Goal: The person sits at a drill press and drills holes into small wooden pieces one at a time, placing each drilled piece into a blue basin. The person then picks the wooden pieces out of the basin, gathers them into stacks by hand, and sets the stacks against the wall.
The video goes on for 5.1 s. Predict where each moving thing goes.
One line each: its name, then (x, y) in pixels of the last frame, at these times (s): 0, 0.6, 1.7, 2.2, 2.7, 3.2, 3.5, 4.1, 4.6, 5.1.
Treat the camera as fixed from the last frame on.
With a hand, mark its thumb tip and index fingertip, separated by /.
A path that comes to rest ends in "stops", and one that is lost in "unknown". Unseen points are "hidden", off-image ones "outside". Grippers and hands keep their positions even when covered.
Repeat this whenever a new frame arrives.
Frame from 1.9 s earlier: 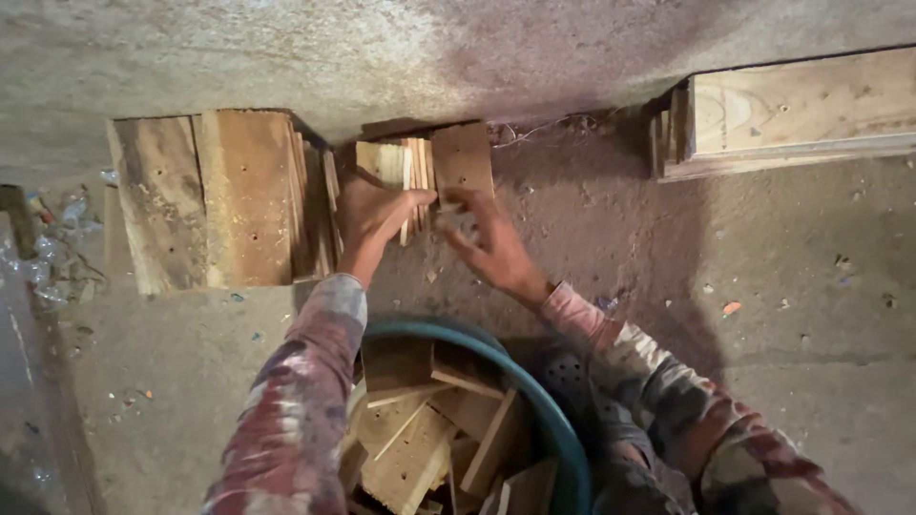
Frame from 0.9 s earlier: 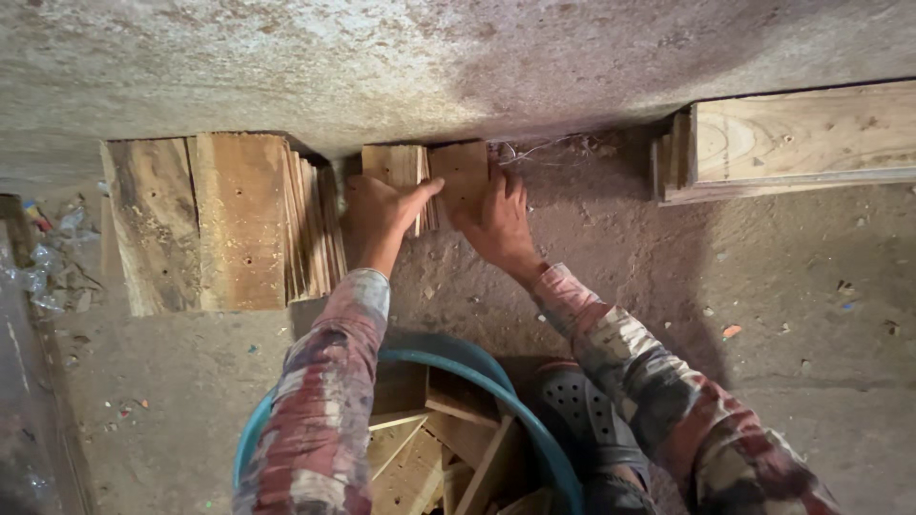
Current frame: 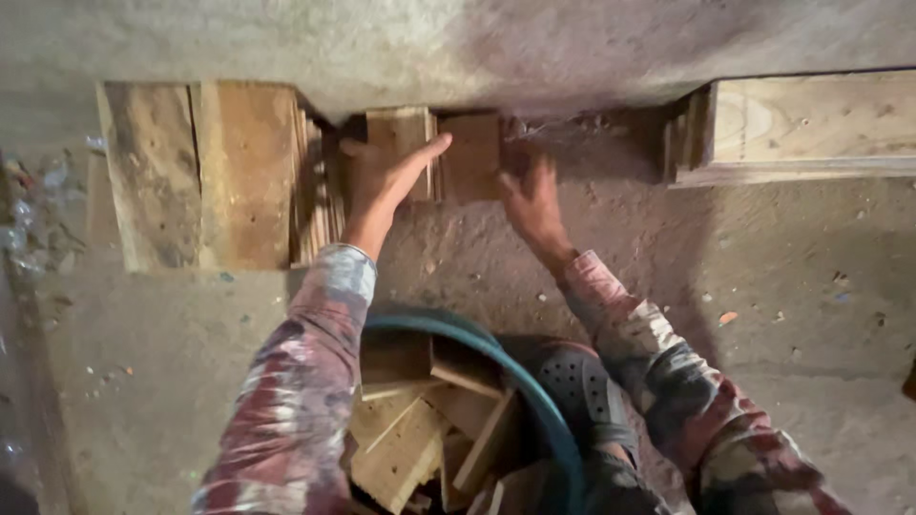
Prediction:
bundle of small wooden pieces: hidden hidden (367, 513) outside outside outside outside outside outside outside
left hand: (453, 133)/(366, 136) (367, 501)/(338, 447) outside/(336, 492) outside outside outside/(230, 486) outside/(256, 462) outside/(237, 482) outside/(251, 491) outside
right hand: (497, 173)/(517, 136) (472, 380)/(476, 345) (431, 397)/(402, 381) (464, 417)/(391, 357) (448, 402)/(401, 343) (447, 440)/(416, 362) (384, 489)/(357, 401) outside/(329, 460) outside/(302, 482) outside/(308, 490)

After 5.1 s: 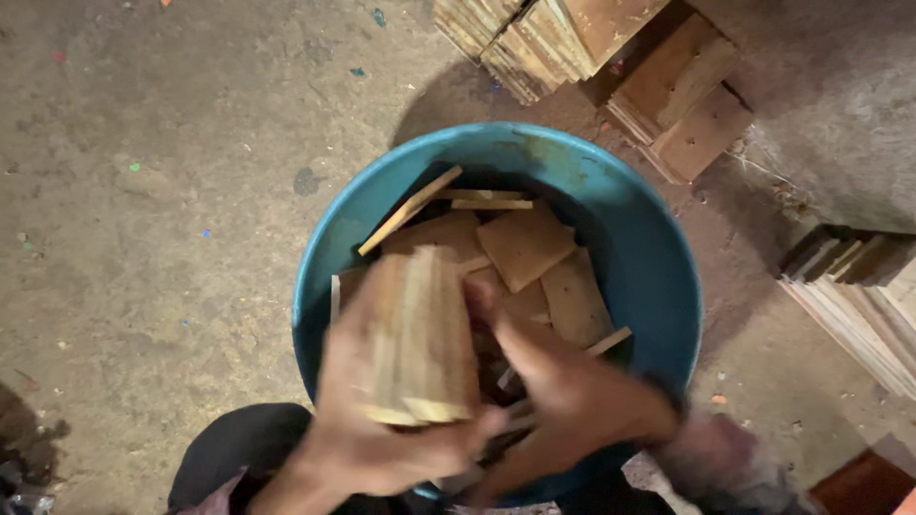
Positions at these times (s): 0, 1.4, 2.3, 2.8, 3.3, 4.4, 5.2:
bundle of small wooden pieces: (422, 338) (369, 328) (236, 343) (214, 369) (207, 373) (389, 321) (507, 322)
left hand: (494, 417)/(456, 263) (435, 382)/(397, 258) (217, 334)/(235, 252) (188, 366)/(213, 286) (169, 373)/(210, 266) (434, 340)/(411, 183) (525, 372)/(497, 244)
right hand: (486, 453)/(466, 279) (479, 366)/(449, 284) (452, 451)/(440, 320) (431, 472)/(430, 424) (430, 442)/(411, 392) (583, 305)/(559, 212) (495, 374)/(510, 252)

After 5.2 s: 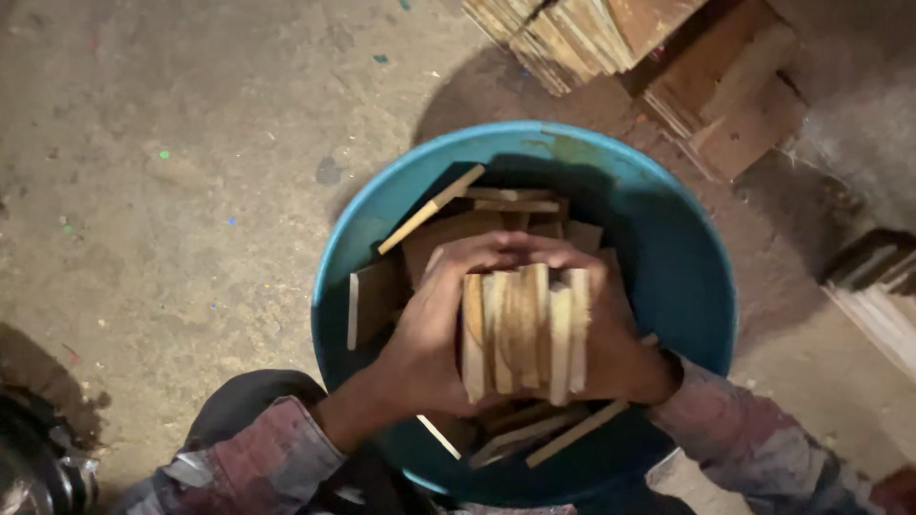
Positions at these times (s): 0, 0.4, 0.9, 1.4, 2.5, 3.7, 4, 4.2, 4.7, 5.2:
bundle of small wooden pieces: (524, 332) (503, 349) (707, 310) outside (821, 113) (811, 115) stops
left hand: (540, 388)/(517, 255) (500, 391)/(485, 279) (733, 407)/(695, 235) outside (747, 77)/(690, 53) (807, 61)/(783, 45) (700, 211)/(706, 183) (540, 290)/(532, 245) (465, 276)/(480, 219) (537, 367)/(544, 221)
right hand: (510, 381)/(530, 262) (513, 402)/(491, 288) (686, 427)/(814, 229) outside (798, 145)/(841, 91) (912, 180)/outside (689, 361)/(677, 328) (646, 375)/(614, 358) (703, 327)/(704, 290) (648, 328)/(658, 274)

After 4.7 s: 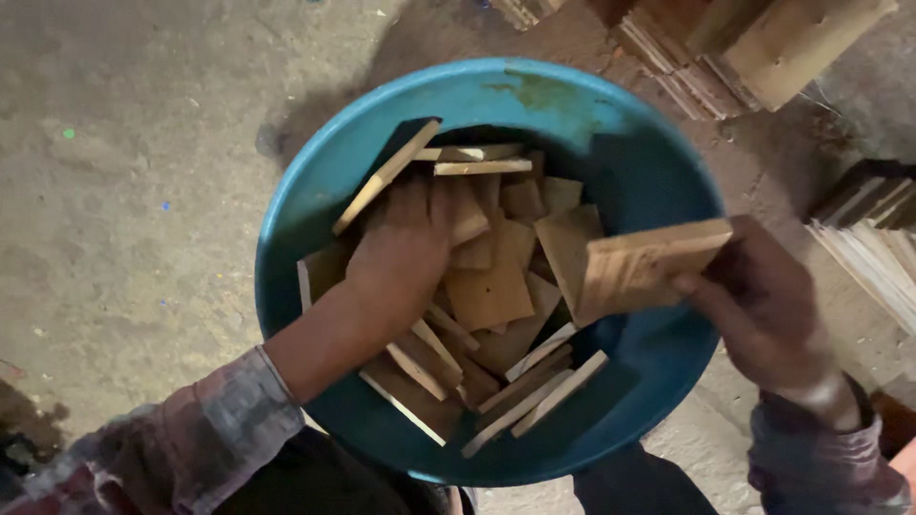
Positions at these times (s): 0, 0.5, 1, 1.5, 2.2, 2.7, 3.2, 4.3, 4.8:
bundle of small wooden pieces: (467, 217) (467, 238) (407, 333) (191, 366) (370, 345) (244, 361) (242, 322) (325, 316) (288, 286)
left hand: (428, 246)/(438, 181) (505, 353)/(505, 181) (494, 413)/(466, 252) (258, 433)/(239, 242) (315, 456)/(385, 234) (333, 436)/(291, 232) (287, 356)/(276, 212) (333, 402)/(366, 216) (300, 327)/(311, 205)
right hand: (686, 283)/(686, 243) (628, 292)/(636, 230) (515, 317)/(548, 286) (544, 296)/(519, 269) (525, 371)/(512, 347) (503, 240)/(503, 191) (536, 162)/(506, 112) (467, 386)/(439, 348) (493, 161)/(486, 133)

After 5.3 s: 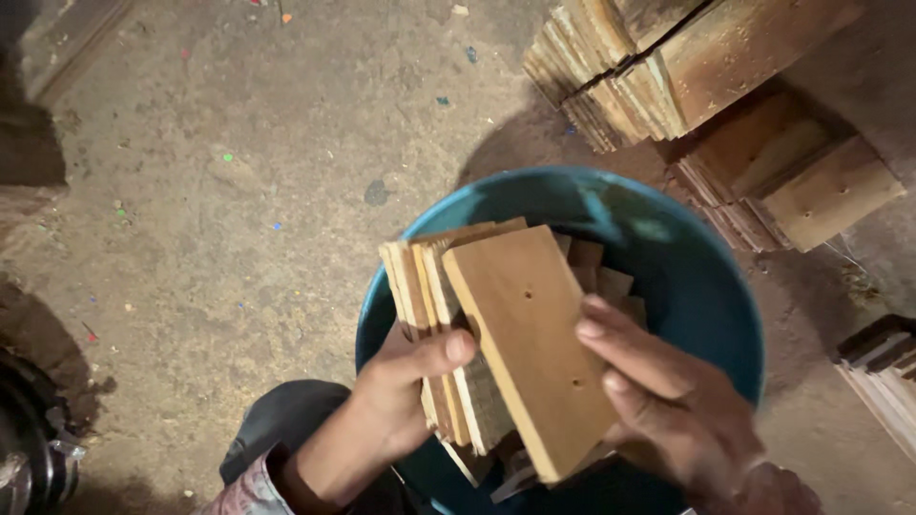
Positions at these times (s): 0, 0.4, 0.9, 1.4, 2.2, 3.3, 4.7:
bundle of small wooden pieces: (451, 332) (471, 328) (471, 336) (606, 298) (793, 391) (827, 209) (735, 132)
left hand: (459, 341)/(495, 287) (452, 340)/(488, 293) (456, 383)/(488, 311) (671, 421)/(562, 250) (753, 367)/(818, 333) (845, 219)/(809, 155) (793, 71)/(727, 90)
right hand: (614, 373)/(592, 325) (557, 433)/(563, 374) (532, 419)/(555, 379) (632, 456)/(635, 304) (761, 387)/(851, 377) (841, 285)/(883, 254) (796, 218)/(795, 191)

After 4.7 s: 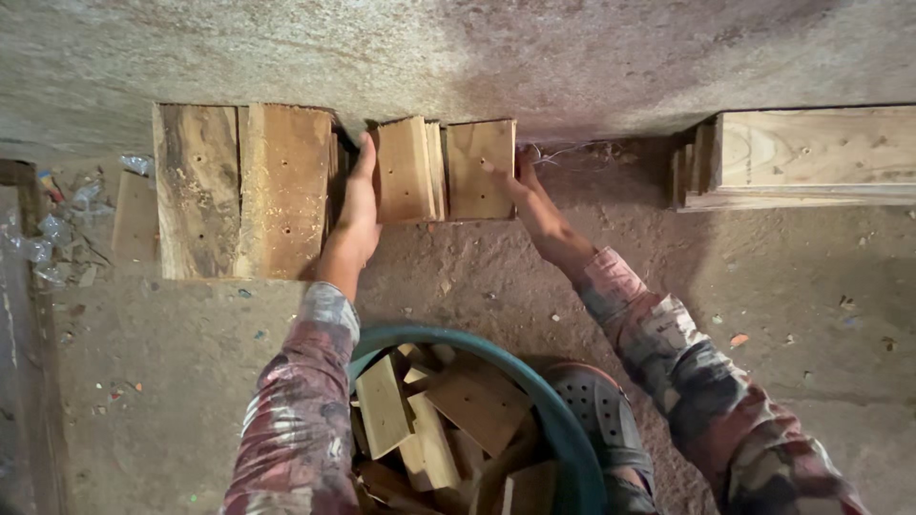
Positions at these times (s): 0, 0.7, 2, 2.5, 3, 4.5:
bundle of small wooden pieces: (408, 169) (420, 169) (403, 154) (420, 163) (421, 171) (374, 247)
dark brown drilled wooden piece: hidden hidden hidden (507, 166) (487, 165) (454, 215)
left hand: (367, 131)/(385, 143) (380, 123)/(397, 133) (447, 179)/(390, 145) (475, 201)/(384, 127) (445, 183)/(401, 155) (487, 476)/(476, 460)
right hand: (493, 183)/(493, 147) (529, 157)/(512, 148) (542, 189)/(542, 170) (507, 165)/(518, 142) (495, 152)/(531, 136) (502, 425)/(449, 396)

